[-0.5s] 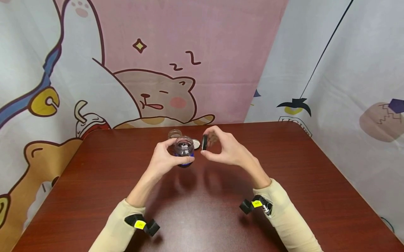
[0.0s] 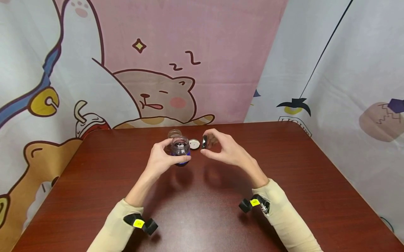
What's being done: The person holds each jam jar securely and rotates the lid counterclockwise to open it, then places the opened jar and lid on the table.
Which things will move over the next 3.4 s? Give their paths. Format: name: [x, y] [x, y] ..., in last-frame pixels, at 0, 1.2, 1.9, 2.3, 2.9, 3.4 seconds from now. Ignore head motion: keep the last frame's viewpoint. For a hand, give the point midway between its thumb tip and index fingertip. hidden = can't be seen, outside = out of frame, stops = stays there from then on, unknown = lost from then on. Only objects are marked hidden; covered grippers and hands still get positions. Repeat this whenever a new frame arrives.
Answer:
glass jam jar with blue label: [181, 151] [175, 154] [173, 159] stops
black jar lid with white inside: [205, 142] [199, 154] [196, 161] [195, 163] stops
left hand: [190, 151] [184, 154] [182, 158] stops
right hand: [207, 145] [203, 155] [200, 162] [200, 163] [204, 167] [204, 167]

